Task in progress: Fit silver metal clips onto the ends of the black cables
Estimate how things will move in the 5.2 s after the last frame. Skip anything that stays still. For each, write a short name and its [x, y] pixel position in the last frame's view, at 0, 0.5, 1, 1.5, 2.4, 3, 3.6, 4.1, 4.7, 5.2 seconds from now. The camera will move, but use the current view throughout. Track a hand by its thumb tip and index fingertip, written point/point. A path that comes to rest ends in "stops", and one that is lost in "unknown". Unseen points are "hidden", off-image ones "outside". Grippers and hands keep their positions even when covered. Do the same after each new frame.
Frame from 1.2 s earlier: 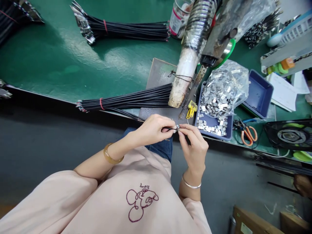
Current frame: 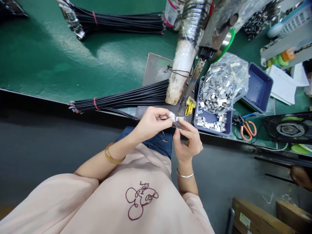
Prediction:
silver metal clip: [177, 120] [178, 116] [178, 118] [179, 121] [179, 120] [178, 118] [179, 117] [181, 126] [180, 122] [180, 119]
left hand: [174, 121]/[172, 126] [175, 117]/[173, 122] [174, 121]/[174, 124] [172, 122]/[171, 126] [174, 123]/[173, 128] [174, 121]/[171, 127] [174, 120]/[170, 126] [173, 127]/[175, 131] [175, 124]/[170, 132] [175, 123]/[170, 128]
right hand: [176, 129]/[177, 131] [178, 122]/[177, 122] [177, 124]/[177, 126] [183, 126]/[185, 125] [180, 126]/[180, 127] [179, 122]/[178, 123] [179, 123]/[178, 125] [187, 121]/[189, 124] [204, 128]/[207, 125] [181, 127]/[186, 121]

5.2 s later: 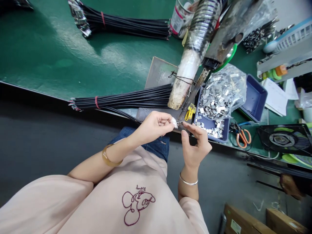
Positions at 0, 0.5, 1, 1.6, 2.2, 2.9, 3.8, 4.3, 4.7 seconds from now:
silver metal clip: [180, 124] [179, 122] [178, 121] [179, 121] [178, 121] [168, 140] stops
silver metal clip: hidden hidden hidden hidden hidden hidden [198, 129] [176, 126] [176, 126]
left hand: [176, 127]/[171, 132] [175, 127]/[171, 131] [175, 124]/[173, 128] [175, 124]/[172, 128] [174, 124]/[171, 128] [163, 118]/[165, 119] [170, 135]/[163, 142] [174, 130]/[170, 133] [173, 131]/[170, 135]
right hand: [181, 132]/[186, 125] [185, 131]/[183, 130] [180, 129]/[179, 130] [180, 132]/[181, 135] [179, 132]/[179, 135] [204, 126]/[206, 130] [209, 124]/[210, 129] [178, 130]/[176, 130] [178, 130]/[176, 131]

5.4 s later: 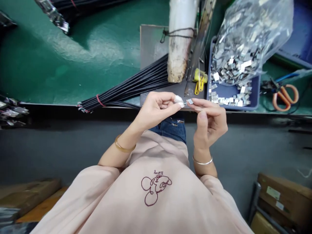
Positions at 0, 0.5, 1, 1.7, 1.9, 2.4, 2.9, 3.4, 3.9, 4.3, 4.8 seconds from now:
silver metal clip: [190, 102] [187, 102] [185, 99] [188, 96] [187, 94] [187, 96] [188, 103] [187, 104] [187, 99] [187, 97] [190, 106]
left hand: [183, 105]/[181, 108] [184, 110]/[179, 115] [181, 103]/[180, 108] [181, 99]/[180, 105] [182, 97]/[180, 103] [180, 100]/[178, 106] [182, 108]/[180, 111] [179, 107]/[177, 114] [179, 102]/[177, 109] [179, 99]/[177, 106] [180, 107]/[182, 111]
right hand: [203, 112]/[198, 113] [190, 112]/[191, 112] [186, 109]/[186, 110] [188, 103]/[187, 102] [187, 100]/[185, 100] [186, 101]/[186, 101] [192, 102]/[194, 104] [217, 107]/[216, 107] [188, 107]/[188, 107] [188, 105]/[187, 104] [195, 104]/[197, 104]

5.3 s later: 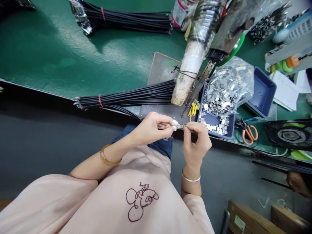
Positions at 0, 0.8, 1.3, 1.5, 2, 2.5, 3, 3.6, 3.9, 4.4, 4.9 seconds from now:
silver metal clip: [182, 126] [183, 119] [184, 118] [183, 119] [172, 137] hidden hidden hidden hidden hidden hidden
black cable: hidden hidden hidden hidden hidden [125, 105] [127, 109] [129, 112] stops
silver metal clip: hidden hidden hidden hidden hidden hidden [207, 123] [183, 123] [180, 122] [181, 121] [185, 121]
left hand: [174, 130]/[174, 133] [179, 121]/[173, 127] [179, 121]/[174, 125] [179, 122]/[174, 127] [170, 125]/[172, 126] [165, 104]/[165, 106] [173, 124]/[173, 126] [178, 126]/[175, 127] stops
right hand: [185, 128]/[185, 129] [183, 125]/[183, 126] [183, 125]/[183, 126] [186, 127]/[186, 127] [208, 133]/[211, 133] [215, 122]/[217, 127] [209, 122]/[211, 123] [185, 127]/[184, 127] [182, 127]/[181, 126] [181, 129]/[180, 128] [187, 129]/[186, 129]

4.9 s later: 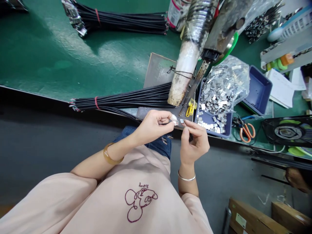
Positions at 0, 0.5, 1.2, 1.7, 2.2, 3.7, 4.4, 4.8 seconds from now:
left hand: [175, 125]/[173, 129] [176, 121]/[173, 128] [177, 118]/[177, 121] [176, 119]/[176, 123] [176, 122]/[174, 126] [174, 127]/[172, 133] [177, 120]/[173, 124] [175, 120]/[172, 123]
right hand: [184, 129]/[183, 129] [179, 129]/[180, 130] [180, 124]/[179, 125] [180, 123]/[180, 121] [180, 126]/[180, 128] [192, 128]/[192, 126] [181, 124]/[181, 125] [179, 127]/[179, 130]

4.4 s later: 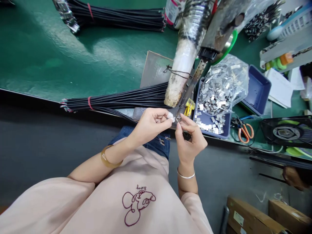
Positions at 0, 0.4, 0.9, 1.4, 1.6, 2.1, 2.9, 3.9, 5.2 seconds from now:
silver metal clip: [178, 119] [178, 118] [178, 121] [164, 140] hidden hidden hidden hidden hidden
black cable: hidden hidden hidden hidden [120, 106] [118, 111] [119, 115] stops
silver metal clip: hidden hidden hidden hidden hidden hidden [199, 122] [177, 124] [178, 117]
left hand: [174, 121]/[170, 126] [172, 121]/[169, 124] [173, 123]/[168, 127] [161, 120]/[166, 122] [161, 107]/[162, 108] [163, 120]/[164, 123] [167, 128]/[167, 130] [172, 125]/[169, 128] [172, 119]/[170, 125]
right hand: [178, 125]/[178, 126] [176, 129]/[176, 131] [181, 128]/[181, 128] [216, 124]/[219, 127] [213, 118]/[214, 123] [213, 120]/[214, 124] [201, 122]/[203, 123] [179, 132]/[179, 132] [178, 127]/[178, 129]

